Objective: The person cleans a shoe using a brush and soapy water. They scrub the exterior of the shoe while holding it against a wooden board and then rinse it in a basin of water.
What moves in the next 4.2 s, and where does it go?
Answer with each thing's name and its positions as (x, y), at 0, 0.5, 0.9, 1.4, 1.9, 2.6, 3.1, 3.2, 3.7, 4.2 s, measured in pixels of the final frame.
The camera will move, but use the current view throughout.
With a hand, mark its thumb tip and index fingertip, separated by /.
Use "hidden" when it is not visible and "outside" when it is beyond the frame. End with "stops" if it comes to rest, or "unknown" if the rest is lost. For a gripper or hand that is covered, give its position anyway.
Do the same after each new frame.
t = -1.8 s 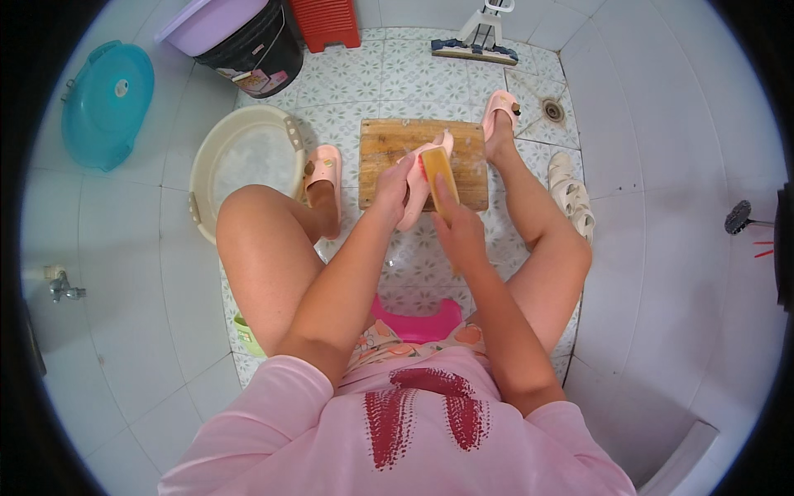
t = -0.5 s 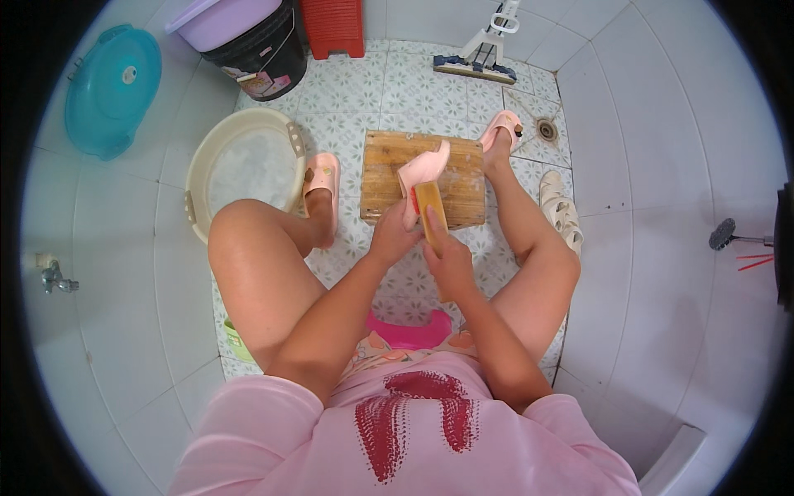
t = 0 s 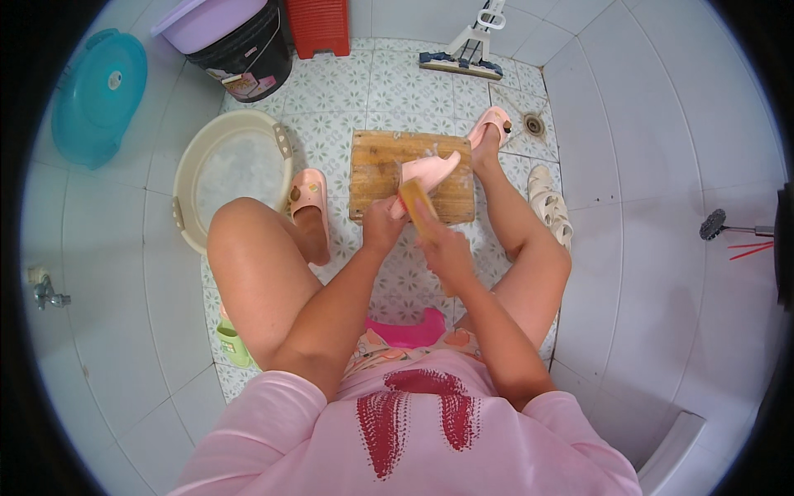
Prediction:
wooden scrub brush with red bristles: (422, 212) (432, 199) (422, 202) (423, 201) (430, 198) (428, 198) (430, 197) (442, 175) (431, 180) (426, 189)
right hand: (420, 245)/(417, 202) (425, 233)/(425, 195) (421, 236)/(418, 201) (420, 230)/(419, 199) (426, 230)/(428, 196) (426, 229)/(425, 195) (427, 226)/(428, 194) (434, 199)/(435, 168) (424, 201)/(426, 173) (421, 218)/(420, 186)

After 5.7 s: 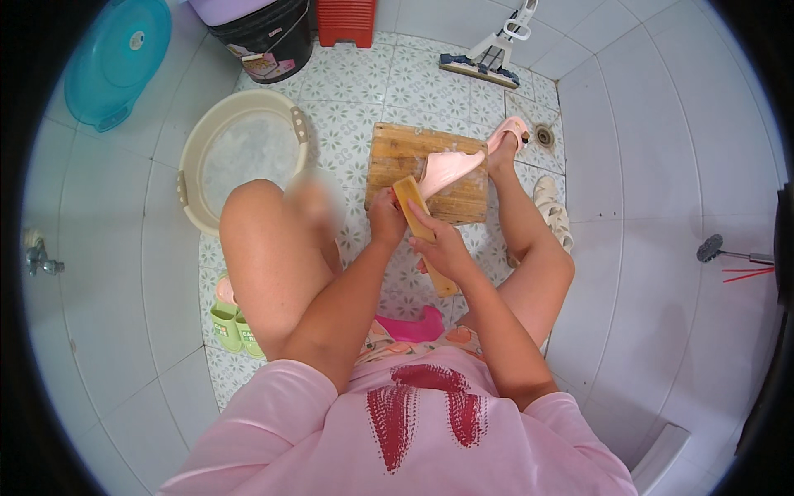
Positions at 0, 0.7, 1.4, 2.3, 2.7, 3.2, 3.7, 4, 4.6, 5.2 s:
wooden scrub brush with red bristles: (416, 212) (431, 212) (439, 205) (441, 207) (428, 216) (437, 208) (444, 206) (436, 208) (449, 204) (454, 197)
left hand: (406, 199)/(403, 194) (417, 206)/(412, 193) stops
right hand: (414, 244)/(410, 202) (432, 244)/(428, 203) (436, 239)/(432, 199) (442, 239)/(437, 199) (431, 248)/(424, 209) (436, 243)/(433, 201) (444, 238)/(438, 198) (443, 238)/(440, 196) (445, 238)/(448, 198) (449, 228)/(452, 191)

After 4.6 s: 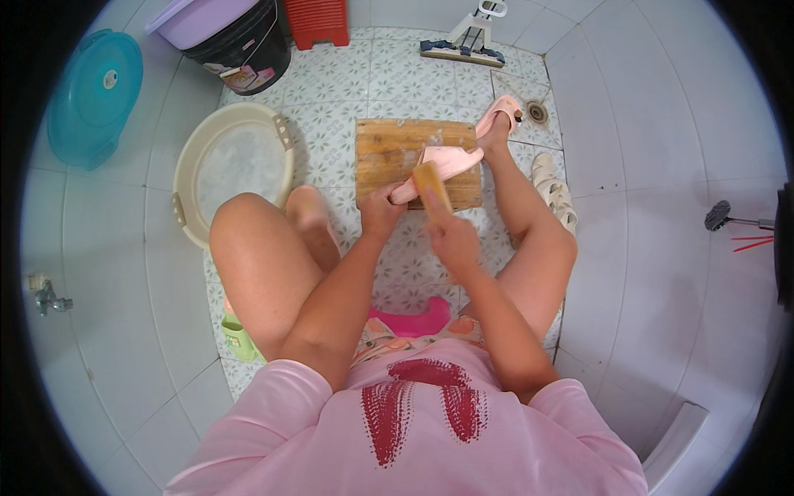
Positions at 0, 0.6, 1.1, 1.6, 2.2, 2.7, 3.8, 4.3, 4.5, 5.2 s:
pink slide slipper: (439, 169) (428, 167) (424, 168) (426, 166) (425, 169) (410, 173) (414, 178) (409, 175) (401, 171) (396, 174)
wooden scrub brush with red bristles: (433, 193) (437, 185) (448, 182) (456, 177) (446, 174) (446, 174) (451, 193) (464, 174) (432, 184) (433, 160)
left hand: (405, 199)/(403, 184) (404, 199)/(399, 192) (403, 198)/(397, 188) (400, 198)/(395, 188) (397, 196)/(396, 184) (384, 203)/(377, 192) (398, 207)/(401, 161) (395, 203)/(393, 158) (391, 199)/(384, 155) (390, 200)/(381, 155)
right hand: (434, 228)/(430, 187) (436, 218)/(434, 180) (448, 219)/(443, 179) (458, 210)/(445, 170) (446, 208)/(446, 168) (440, 207)/(441, 166) (440, 222)/(450, 190) (452, 184)/(463, 159) (422, 211)/(431, 181) (426, 178)/(432, 149)

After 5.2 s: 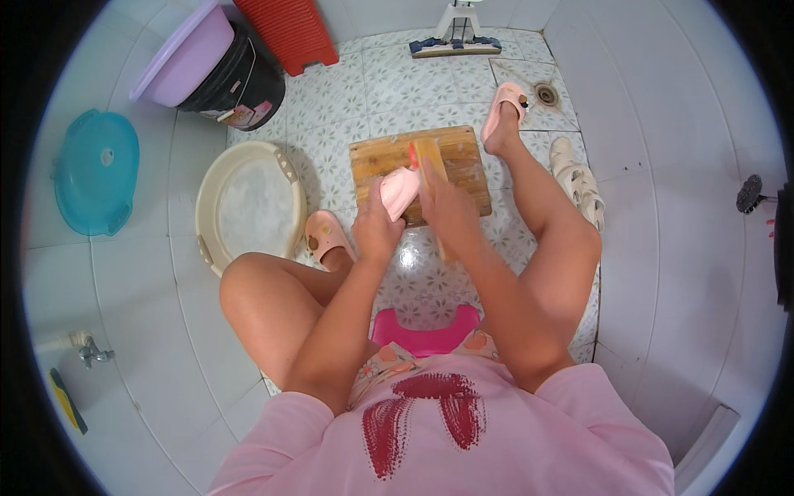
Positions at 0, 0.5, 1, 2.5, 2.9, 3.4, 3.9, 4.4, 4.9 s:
pink slide slipper: (399, 192) (398, 186) (405, 188) (404, 185) (404, 186) (389, 196) (391, 195) (383, 190) (389, 187)
wooden scrub brush with red bristles: (432, 175) (444, 195) (441, 169) (418, 201) (427, 202) (435, 221) (422, 216) (428, 207) (427, 207)
left hand: (398, 219)/(380, 176) (397, 218)/(376, 175) (400, 220)/(381, 179) (401, 217)/(380, 176) (398, 217)/(382, 177) (395, 209)/(377, 201) (390, 183)/(399, 197) (389, 186)/(394, 189) (387, 176)/(388, 176)
right hand: (427, 195)/(430, 162) (444, 210)/(448, 187) (436, 186)/(437, 158) (423, 240)/(417, 206) (433, 239)/(428, 202) (436, 254)/(438, 216) (421, 244)/(425, 212) (430, 232)/(443, 202) (429, 230)/(437, 223)

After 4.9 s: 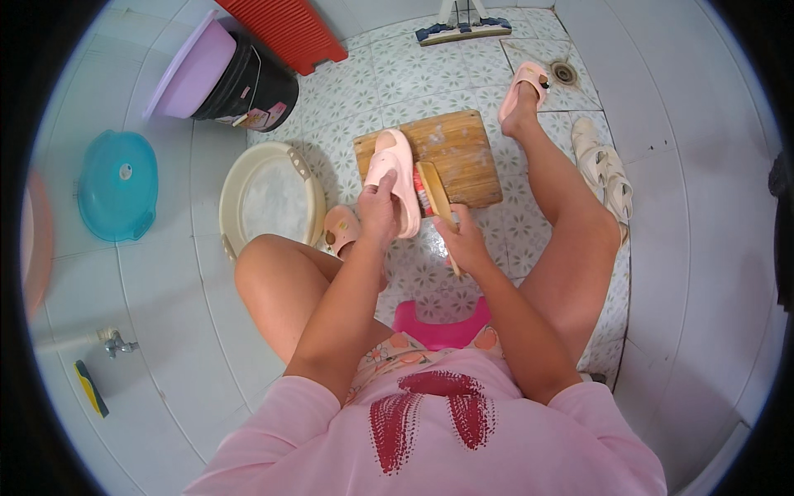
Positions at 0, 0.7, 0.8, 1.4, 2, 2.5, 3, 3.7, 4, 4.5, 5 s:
wooden scrub brush with red bristles: (434, 197) (428, 162) (428, 180) (434, 170) (434, 177) (428, 162) (417, 154) (409, 154) (415, 183) stops
left hand: (389, 168)/(393, 168) (404, 165)/(416, 184) (400, 164)/(413, 184) (397, 160)/(410, 176) (393, 168)/(403, 181) (389, 168)/(399, 190) (389, 168)/(400, 183) (380, 165)/(396, 176) (378, 168)/(394, 182) (384, 168)/(399, 182) (381, 168)/(397, 175)
right hand: (436, 221)/(446, 214) (428, 190)/(434, 160) (428, 212)/(436, 180) (432, 199)/(442, 174) (435, 205)/(442, 183) (431, 185)/(436, 163) (418, 179)/(425, 155) (411, 181)/(414, 154) (425, 219)/(424, 187) (428, 223)/(421, 191) (426, 219)/(419, 184)

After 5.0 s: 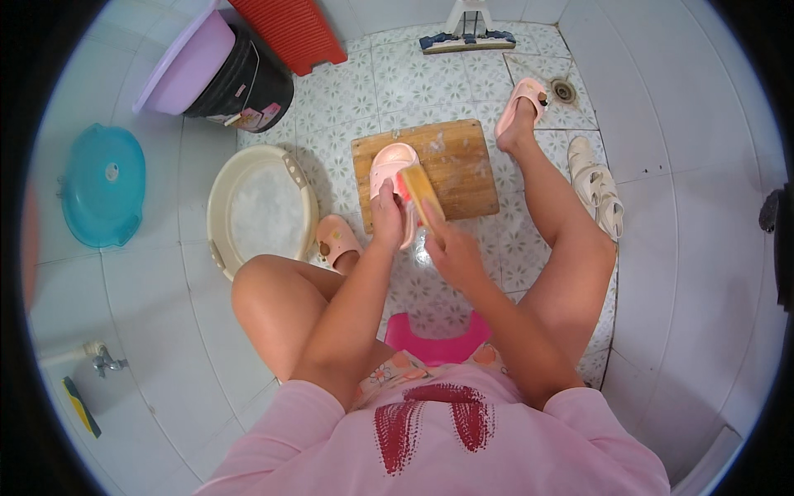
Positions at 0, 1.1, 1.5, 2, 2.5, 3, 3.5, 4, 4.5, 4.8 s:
wooden scrub brush with red bristles: (419, 197) (426, 197) (425, 175) (425, 174) (422, 202) (425, 202) (413, 193) (506, 170) (507, 183) (512, 192)
right hand: (432, 238)/(427, 203) (424, 231)/(430, 199) (419, 204)/(430, 172) (422, 205)/(434, 175) (417, 235)/(425, 206) (422, 235)/(430, 206) (417, 229)/(421, 194) (494, 194)/(522, 166) (490, 209)/(519, 179) (488, 221)/(517, 194)

